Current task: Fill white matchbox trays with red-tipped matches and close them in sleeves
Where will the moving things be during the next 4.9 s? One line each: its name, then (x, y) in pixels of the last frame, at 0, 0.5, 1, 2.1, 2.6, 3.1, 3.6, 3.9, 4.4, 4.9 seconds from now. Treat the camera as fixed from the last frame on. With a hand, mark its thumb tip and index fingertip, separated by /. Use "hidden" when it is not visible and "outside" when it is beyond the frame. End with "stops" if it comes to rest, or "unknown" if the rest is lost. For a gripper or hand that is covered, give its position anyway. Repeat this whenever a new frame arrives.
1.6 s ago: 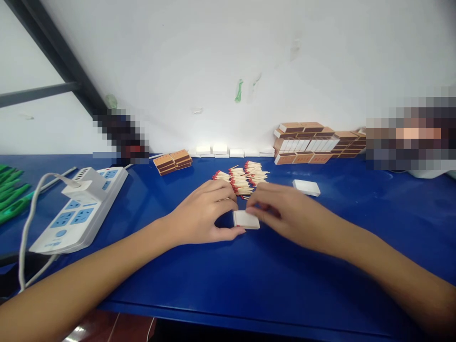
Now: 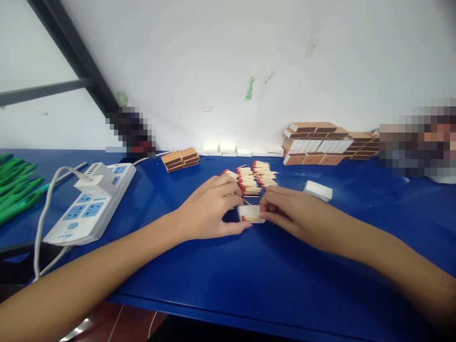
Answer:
small bunch of red-tipped matches: hidden (270, 189) (255, 210) hidden hidden hidden hidden hidden hidden hidden
red-tipped match: (246, 201) (246, 201) (246, 201) (247, 206) (252, 200) (251, 213) hidden hidden hidden hidden
left hand: (252, 225)/(244, 208) (254, 229)/(248, 211) (253, 227)/(244, 210) (252, 237)/(246, 216) (254, 237)/(245, 216) (253, 228)/(241, 211) stops
right hand: (264, 210)/(269, 217) (277, 187)/(280, 192) (262, 206)/(265, 211) (248, 201)/(255, 202) (258, 202)/(262, 205) (259, 213)/(264, 219) (270, 188)/(275, 191) (272, 187)/(277, 191) stops

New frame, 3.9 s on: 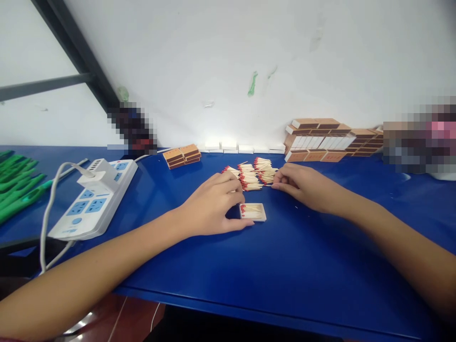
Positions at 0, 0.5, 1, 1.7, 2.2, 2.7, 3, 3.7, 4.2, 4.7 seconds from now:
small bunch of red-tipped matches: (269, 184) (271, 184) (272, 186) (272, 187) (275, 189) (270, 189) (253, 209) (253, 211) hidden hidden
red-tipped match: hidden hidden hidden hidden hidden hidden hidden hidden (273, 192) (255, 205)
right hand: (274, 184)/(279, 188) (276, 183)/(280, 187) (277, 184)/(280, 188) (279, 183)/(283, 189) (276, 186)/(282, 192) (276, 188)/(279, 194) (259, 209)/(264, 213) (260, 206)/(267, 210) (275, 184)/(283, 189) (265, 201)/(270, 206)

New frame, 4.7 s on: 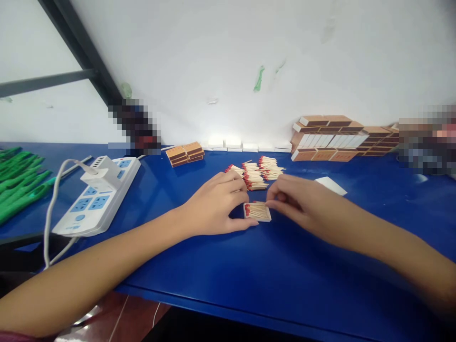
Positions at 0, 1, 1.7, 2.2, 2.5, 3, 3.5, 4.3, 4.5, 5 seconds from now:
small bunch of red-tipped matches: hidden (257, 189) (261, 190) (259, 203) (257, 206) (256, 207) hidden hidden hidden hidden
small bunch of red-tipped matches: hidden hidden hidden hidden hidden hidden (259, 190) (257, 205) stops
right hand: (270, 200)/(275, 206) (260, 189)/(268, 192) (264, 190)/(275, 194) (263, 200)/(269, 206) (264, 207)/(269, 208) (266, 199)/(273, 206) (263, 190)/(271, 194) (264, 206)/(268, 204) (269, 207)/(277, 211) (266, 206)/(268, 208)

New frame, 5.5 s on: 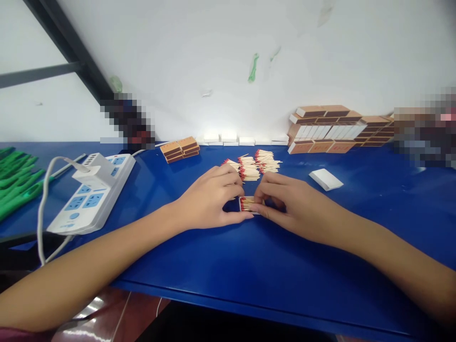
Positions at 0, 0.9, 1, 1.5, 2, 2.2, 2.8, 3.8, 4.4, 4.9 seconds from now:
small bunch of red-tipped matches: hidden hidden hidden hidden hidden (267, 171) (265, 173) (249, 201) (250, 202) hidden
right hand: (253, 205)/(261, 209) (254, 202)/(260, 204) (253, 203)/(259, 206) (253, 206)/(262, 210) (251, 204)/(265, 209) (270, 173)/(275, 174) (267, 173)/(272, 174) (251, 202)/(258, 204) (253, 200)/(263, 205) (260, 188)/(270, 192)

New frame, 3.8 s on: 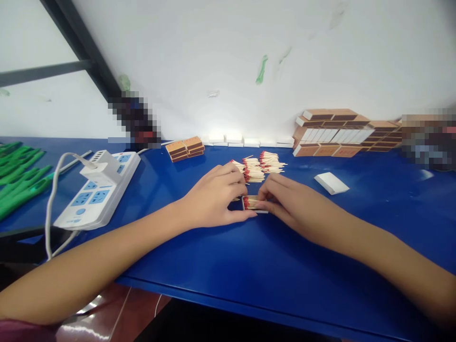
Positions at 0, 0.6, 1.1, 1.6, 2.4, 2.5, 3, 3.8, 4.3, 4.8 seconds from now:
red-tipped match: hidden hidden (262, 188) (261, 184) (255, 202) hidden hidden hidden hidden hidden
right hand: (257, 202)/(264, 204) (259, 201)/(269, 206) (266, 189)/(276, 193) (263, 182)/(270, 185) (260, 201)/(266, 205) (260, 200)/(264, 204) (259, 204)/(258, 208) (259, 205)/(260, 211) (260, 200)/(264, 205) (312, 181)/(336, 183)

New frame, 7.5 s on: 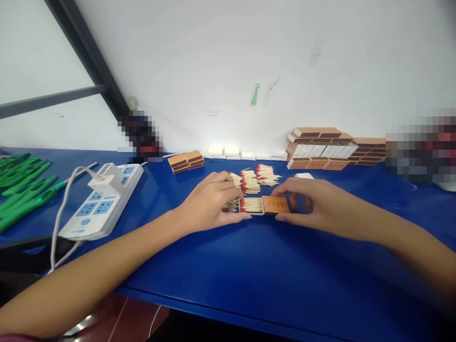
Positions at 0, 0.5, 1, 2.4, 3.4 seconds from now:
white matchbox tray: (252, 205) (253, 206) (253, 207) (253, 199) (254, 192)
orange matchbox sleeve: (276, 205) (288, 209) (288, 210) (278, 200) (282, 191)
left hand: (253, 219)/(243, 199) (253, 218)/(245, 199) (254, 220)/(244, 202) (252, 209)/(246, 191) (250, 205)/(243, 190)
right hand: (278, 217)/(275, 199) (293, 222)/(274, 197) (291, 219)/(287, 208) (276, 212)/(272, 196) (275, 204)/(271, 183)

